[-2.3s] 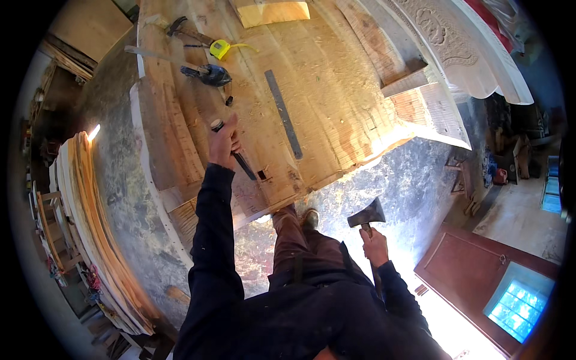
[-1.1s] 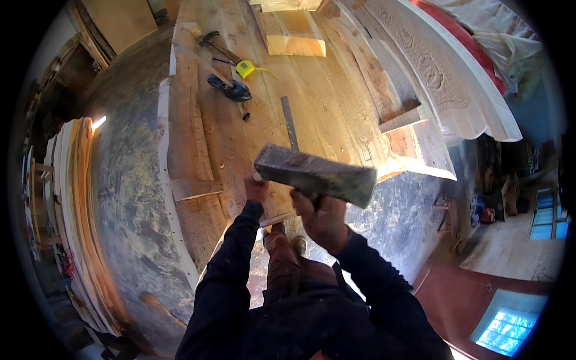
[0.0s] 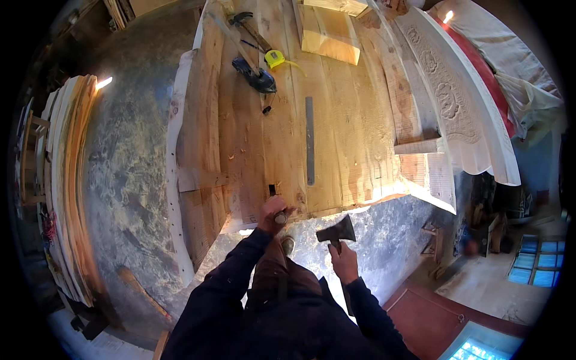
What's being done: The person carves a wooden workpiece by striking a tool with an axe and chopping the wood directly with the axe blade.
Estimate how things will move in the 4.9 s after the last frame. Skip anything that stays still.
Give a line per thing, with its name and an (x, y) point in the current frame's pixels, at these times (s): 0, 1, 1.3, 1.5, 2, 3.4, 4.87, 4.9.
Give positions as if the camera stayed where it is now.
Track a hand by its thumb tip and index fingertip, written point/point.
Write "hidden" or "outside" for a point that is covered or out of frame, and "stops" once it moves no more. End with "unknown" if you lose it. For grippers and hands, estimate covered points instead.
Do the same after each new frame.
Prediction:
axe with wooden handle: (335, 234) (361, 185) (295, 193) (314, 207) (341, 252) (330, 268) (337, 276) (337, 276)
chisel with dark blade: (279, 211) (274, 180) (275, 194) (280, 183) (277, 213) (250, 149) (264, 162) (267, 160)
left hand: (293, 206)/(283, 211) (289, 170)/(279, 180) (291, 188)/(282, 193) (294, 175)/(284, 183) (299, 220)/(287, 224) (257, 131)/(259, 138) (274, 140)/(272, 151) (276, 139)/(274, 149)
right hand: (330, 247)/(335, 248) (345, 198)/(343, 208) (293, 208)/(301, 208) (307, 221)/(312, 218) (336, 262)/(338, 270) (327, 277)/(328, 286) (333, 289)/(334, 290) (333, 288)/(334, 290)

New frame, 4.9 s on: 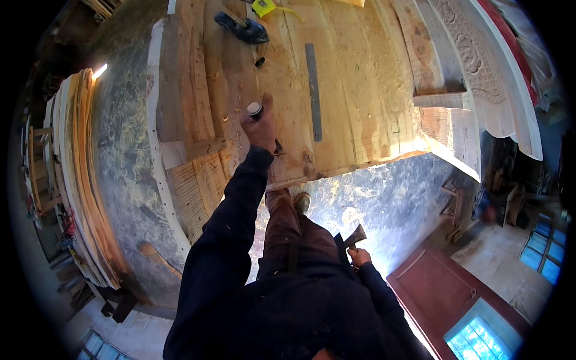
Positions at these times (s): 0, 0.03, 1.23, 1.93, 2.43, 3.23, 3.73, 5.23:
axe with wooden handle: (354, 238) (354, 239) (291, 125) (335, 159) (343, 214) (340, 198) hidden (352, 213)
chisel with dark blade: (261, 121) (264, 118) (274, 140) (251, 142) (279, 112) (267, 112) (271, 124) (277, 105)
left hand: (269, 96)/(268, 108) (272, 95)/(272, 106) (285, 129)/(286, 129) (247, 121)/(247, 132) (294, 98)/(290, 111) (278, 92)/(277, 109) (287, 110)/(282, 125) (291, 91)/(285, 104)
right hand: (350, 253)/(351, 254) (349, 253)/(351, 254) (299, 156)/(309, 145) (330, 183)/(337, 175) (339, 230)/(344, 236) (336, 218)/(342, 223) unknown

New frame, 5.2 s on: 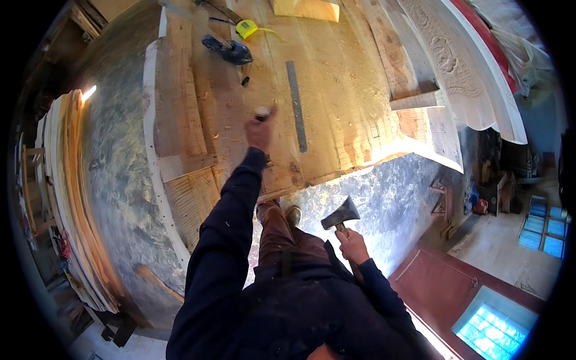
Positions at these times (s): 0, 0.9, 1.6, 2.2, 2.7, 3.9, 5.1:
axe with wooden handle: (340, 217) (334, 200) (309, 128) (256, 98) (276, 122) (337, 221) (333, 221)
chisel with dark blade: (262, 120) (250, 124) (256, 127) (259, 135) (255, 142) (247, 138) (253, 128)
left hand: (274, 106)/(269, 119) (256, 105)/(258, 117) (266, 113)/(265, 127) (269, 127)/(267, 138) (263, 132)/(264, 136) (254, 119)/(253, 135) (262, 112)/(262, 123)
right hand: (338, 232)/(340, 240) (332, 221)/(335, 223) (310, 157)/(320, 161) (269, 129)/(283, 126) (286, 151)/(299, 148) (336, 235)/(340, 244) (332, 236)/(338, 242)

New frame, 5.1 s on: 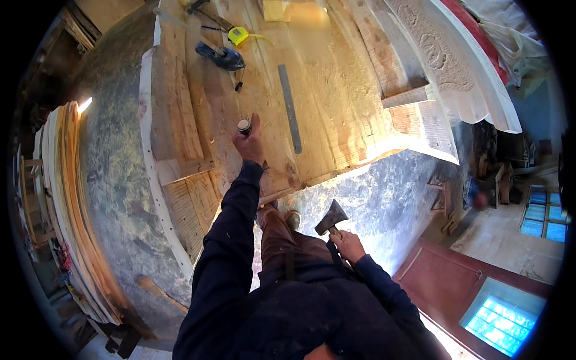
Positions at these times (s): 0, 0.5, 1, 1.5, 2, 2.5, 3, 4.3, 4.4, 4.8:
axe with wooden handle: (331, 220) (410, 159) (322, 125) (298, 143) (331, 177) (353, 232) (342, 228) (233, 104) (247, 102) (240, 105)
chisel with dark blade: (247, 131) (259, 152) (270, 158) (274, 159) (276, 177) (225, 128) (236, 149) (250, 137) stops
left hand: (254, 115)/(255, 126) (268, 138)/(264, 154) (281, 144)/(275, 156) (286, 144)/(281, 156) (295, 164)/(284, 176) (227, 106)/(231, 119) (237, 127)/(240, 139) (260, 128)/(260, 139) (258, 128)/(259, 138) (259, 132)/(260, 144)
right hand: (331, 235)/(338, 241) (388, 170)/(375, 174) (316, 151)/(314, 155) (299, 167)/(305, 167) (327, 194)/(331, 201) (352, 243)/(354, 253) (342, 245)/(344, 248) (245, 119)/(258, 120) (261, 120)/(276, 116) (255, 131)/(265, 122)

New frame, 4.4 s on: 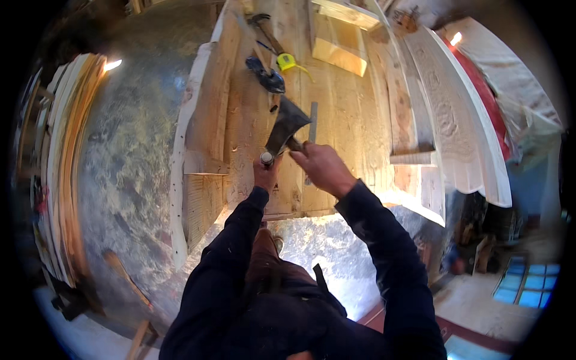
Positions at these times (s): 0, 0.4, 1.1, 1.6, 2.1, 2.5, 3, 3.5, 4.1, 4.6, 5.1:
axe with wooden handle: (287, 127) (281, 128) (332, 252) (321, 258) (321, 258) (334, 206) (280, 145) (309, 120) (288, 153) (290, 169) (334, 252)
chisel with dark blade: (267, 160) (269, 162) (255, 163) (263, 157) (270, 149) (270, 153) (262, 170) (267, 165) (268, 170) (269, 175) (281, 206)
left hand: (281, 151)/(279, 161) (280, 155)/(277, 167) (261, 140)/(253, 152) (274, 140)/(269, 152) (280, 135)/(277, 146) (282, 144)/(277, 155) (276, 160)/(273, 166) (278, 159)/(276, 163) (282, 164)/(280, 167) (283, 178)/(285, 170) (300, 221)/(293, 223)
right hand: (295, 147)/(307, 147) (288, 154)/(297, 149) (327, 266)/(328, 273) (319, 272)/(321, 280) (319, 272)/(322, 280) (329, 227)/(335, 233) (285, 167)/(298, 166) (287, 160)/(296, 150) (290, 170)/(298, 164) (295, 190)/(301, 188) (329, 269)/(332, 271)

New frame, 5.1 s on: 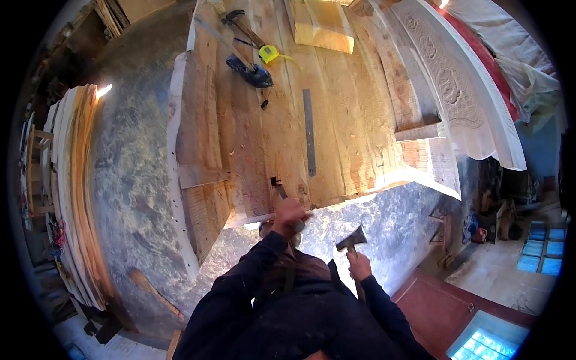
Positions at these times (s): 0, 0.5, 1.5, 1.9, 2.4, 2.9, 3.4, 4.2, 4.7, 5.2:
axe with wooden handle: (351, 240) (348, 265) (330, 183) (266, 134) (274, 139) (341, 238) (345, 264) (340, 260) (345, 210) (285, 78)
chisel with dark blade: (287, 202) (248, 150) (262, 163) (267, 157) (268, 162) (267, 156) (260, 156) (271, 148) (267, 153) (264, 156)
left hand: (309, 215)/(302, 218) (249, 126)/(248, 143) (274, 149)/(270, 159) (280, 152)/(277, 161) (278, 154)/(278, 154) (273, 122)/(265, 134) (264, 128)/(258, 143) (283, 128)/(280, 141) (279, 139)/(276, 149) (270, 146)/(269, 156)
right hand: (347, 258)/(350, 260) (342, 281)/(348, 282) (330, 209)/(336, 209) (282, 152)/(295, 149) (282, 157)/(294, 153) (339, 252)/(342, 262) (342, 279)/(343, 282) (339, 276)/(340, 277) (343, 228)/(345, 236) (277, 131)/(282, 119)

